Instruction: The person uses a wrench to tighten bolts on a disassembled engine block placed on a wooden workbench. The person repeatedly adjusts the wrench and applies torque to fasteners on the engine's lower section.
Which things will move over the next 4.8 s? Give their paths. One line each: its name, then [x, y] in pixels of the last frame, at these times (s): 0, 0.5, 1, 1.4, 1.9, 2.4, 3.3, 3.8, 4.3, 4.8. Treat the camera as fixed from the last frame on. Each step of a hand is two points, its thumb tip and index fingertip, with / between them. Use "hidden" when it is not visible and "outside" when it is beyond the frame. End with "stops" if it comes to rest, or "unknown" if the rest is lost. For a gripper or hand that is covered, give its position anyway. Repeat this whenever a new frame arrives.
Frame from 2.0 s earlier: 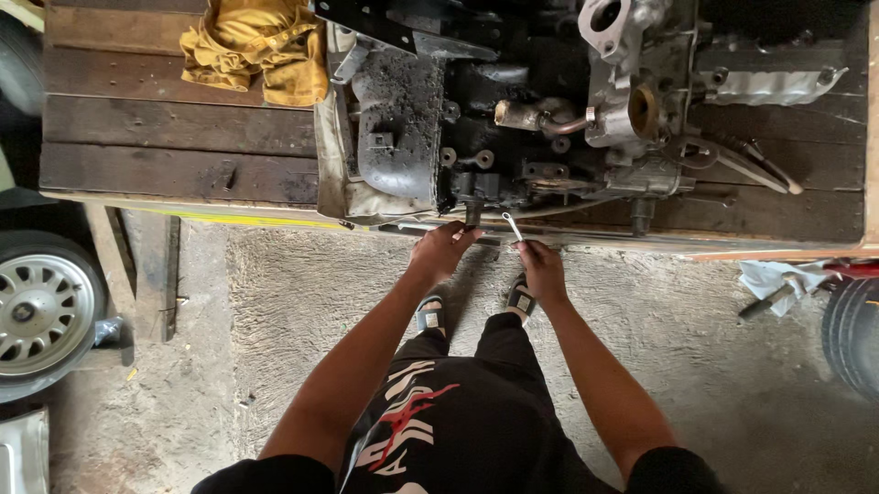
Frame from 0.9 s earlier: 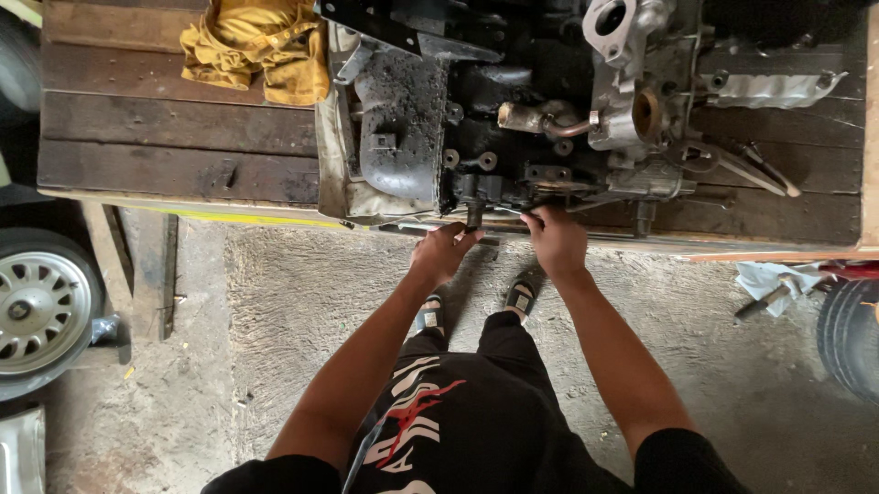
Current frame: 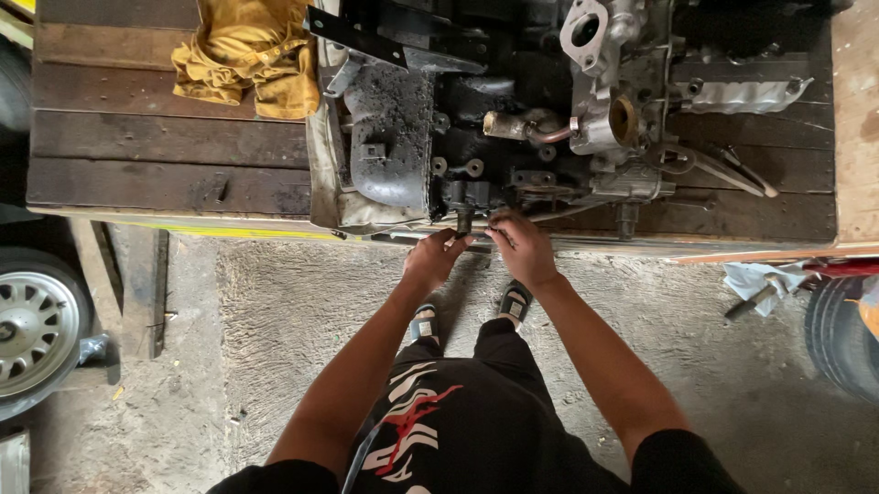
small silver wrench: [496, 222] [493, 250] [524, 240] [513, 248] [496, 231] [510, 227] [512, 231] [511, 217] [500, 221] [503, 252]
left hand: [473, 240]/[459, 241] [475, 239]/[461, 239] [472, 240]/[460, 240] [472, 239]/[459, 241] [471, 240]/[457, 240] [471, 242]/[457, 241] [473, 240]/[457, 241] [473, 239]/[456, 241] [470, 241]/[451, 240] [447, 244]/[447, 240]
right hand: [487, 233]/[494, 227] [496, 261]/[495, 259] [552, 256]/[549, 243] [505, 262]/[500, 261] [505, 248]/[505, 240] [526, 238]/[529, 234] [515, 238]/[521, 236] [507, 218]/[515, 215] [492, 222]/[502, 221] [497, 251]/[504, 249]

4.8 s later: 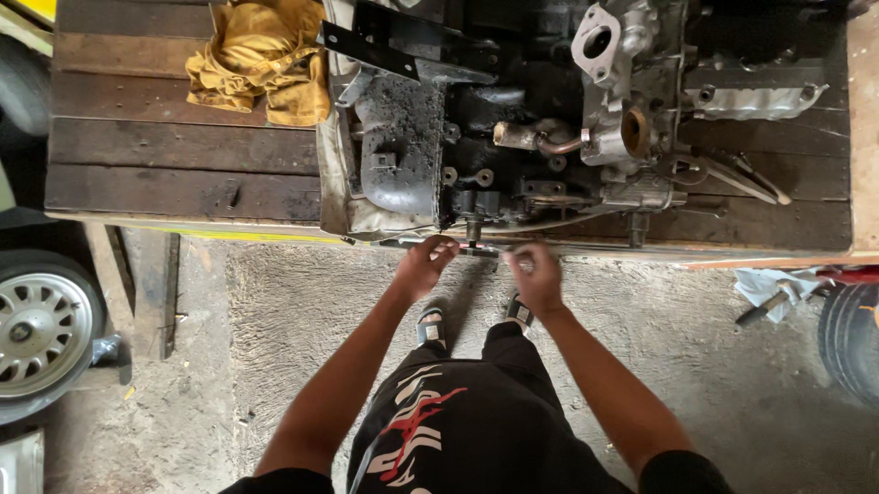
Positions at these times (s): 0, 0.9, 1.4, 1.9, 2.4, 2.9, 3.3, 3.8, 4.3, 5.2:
small silver wrench: [511, 255] [511, 245] [502, 233] [501, 226] [498, 227] [509, 225] [501, 225] [526, 218] [514, 239] [517, 260]
left hand: [455, 248]/[455, 244] [480, 248]/[440, 181] [483, 248]/[448, 185] [480, 258]/[449, 194] [481, 256]/[451, 192] [482, 253]/[452, 191] [481, 255]/[451, 190] [483, 253]/[456, 186] stops
right hand: [504, 255]/[512, 253] [517, 263]/[512, 257] [504, 241]/[503, 236] [498, 230]/[501, 226] [496, 232]/[501, 225] [506, 228]/[513, 226] [498, 228]/[496, 230] [526, 219]/[540, 220] [523, 253]/[516, 250] [513, 269]/[515, 256]

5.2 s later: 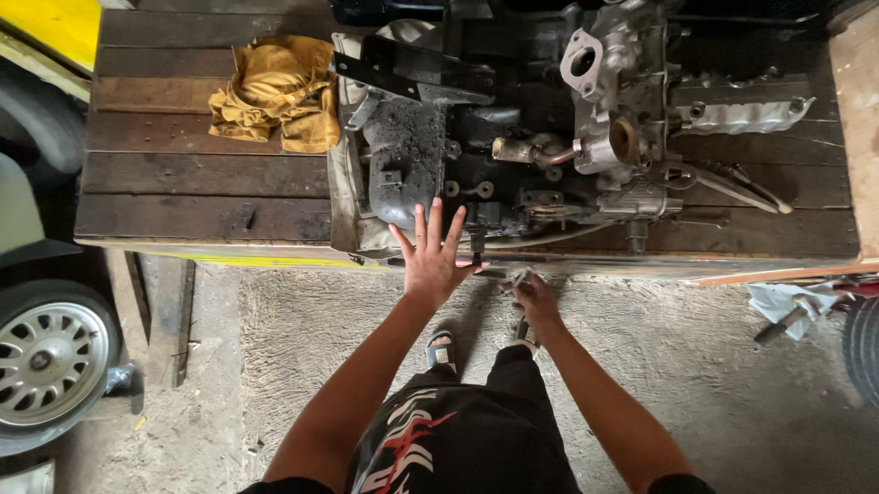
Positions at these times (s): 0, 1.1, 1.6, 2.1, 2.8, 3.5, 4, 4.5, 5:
small silver wrench: [521, 279] [498, 250] [518, 251] [526, 238] [520, 242] [540, 275] [521, 276] [507, 255] [506, 246]
right hand: [517, 288]/[519, 275] [497, 252]/[494, 250] [512, 249]/[513, 249] [520, 238]/[532, 240] [522, 249]/[527, 244] [558, 286]/[556, 283] [512, 288]/[505, 282] [507, 260]/[502, 256] [500, 248]/[497, 247]

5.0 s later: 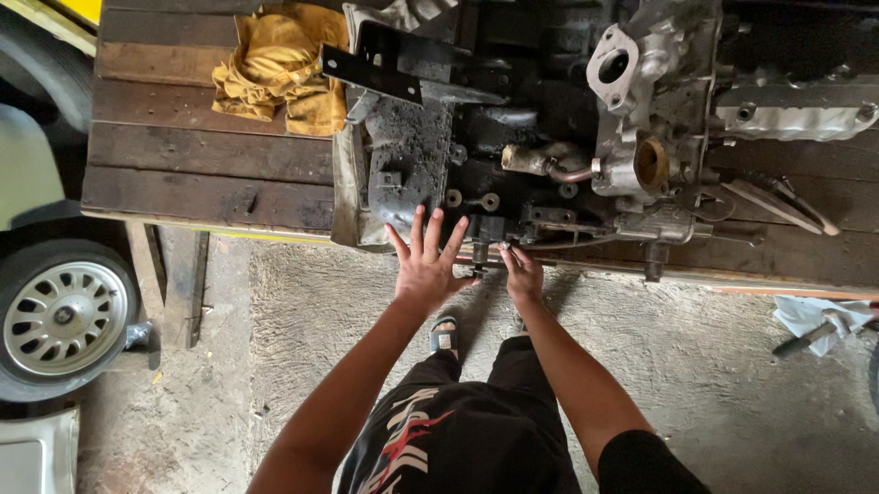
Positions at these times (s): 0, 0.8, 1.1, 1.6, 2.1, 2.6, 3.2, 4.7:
small silver wrench: [511, 248] [532, 250] [529, 249] [523, 255] [517, 254] [559, 262] [528, 272] [534, 251]
right hand: [504, 251]/[501, 248] [538, 257]/[553, 255] [523, 249]/[532, 247] [522, 260]/[528, 256] [514, 256]/[518, 254] [582, 269]/[583, 267] [530, 285]/[522, 281] [529, 254]/[531, 251]

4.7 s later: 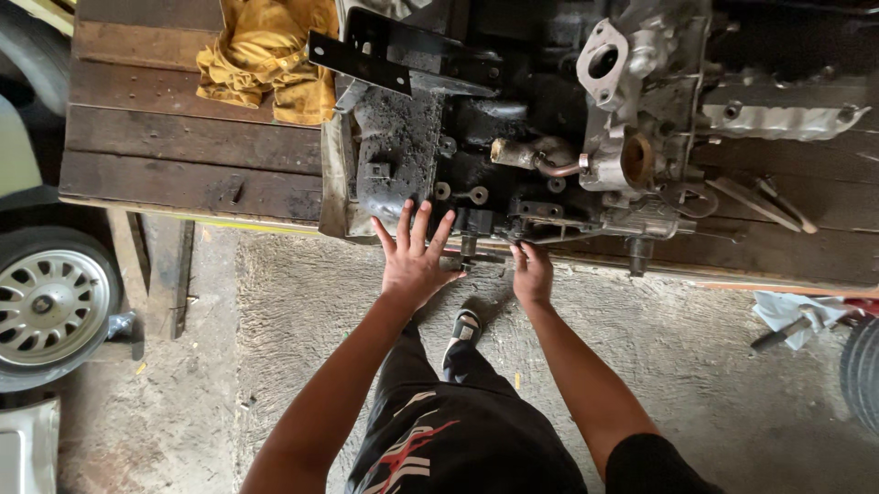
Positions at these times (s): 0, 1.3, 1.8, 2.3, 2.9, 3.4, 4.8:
small silver wrench: [518, 243] [533, 252] [513, 257] [494, 249] [496, 245] [501, 242] [517, 237]
left hand: [463, 282]/[449, 211] [412, 235]/[363, 208] [468, 264]/[457, 258] [472, 266]/[460, 259] [475, 272]/[456, 261] stops
right hand: [513, 246]/[515, 243] [538, 273]/[540, 263] [513, 272]/[512, 268] [490, 257]/[490, 254] [491, 251]/[492, 250] [496, 247]/[495, 244] [505, 235]/[508, 234]

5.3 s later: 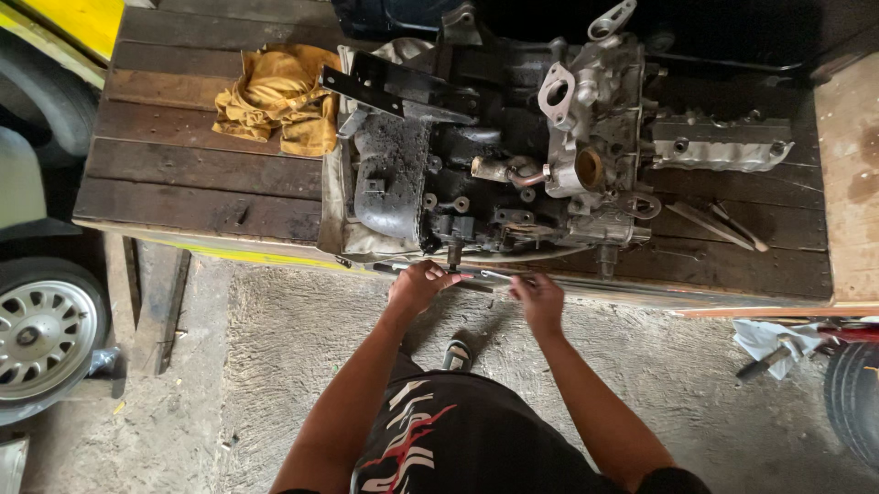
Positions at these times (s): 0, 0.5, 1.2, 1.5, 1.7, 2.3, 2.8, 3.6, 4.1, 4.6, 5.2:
small silver wrench: [505, 277] [497, 291] [480, 269] [480, 266] [495, 266] [505, 257] [498, 257] [495, 281] [482, 273] [501, 267] [511, 267]
right hand: [516, 278]/[516, 283] [493, 303]/[487, 297] [478, 273]/[475, 272] [479, 267]/[477, 265] [488, 268]/[488, 267] [499, 256]/[507, 257] [498, 263]/[496, 261] [495, 290]/[489, 288] [482, 276]/[479, 273] [494, 270]/[497, 266] [510, 272]/[516, 269]

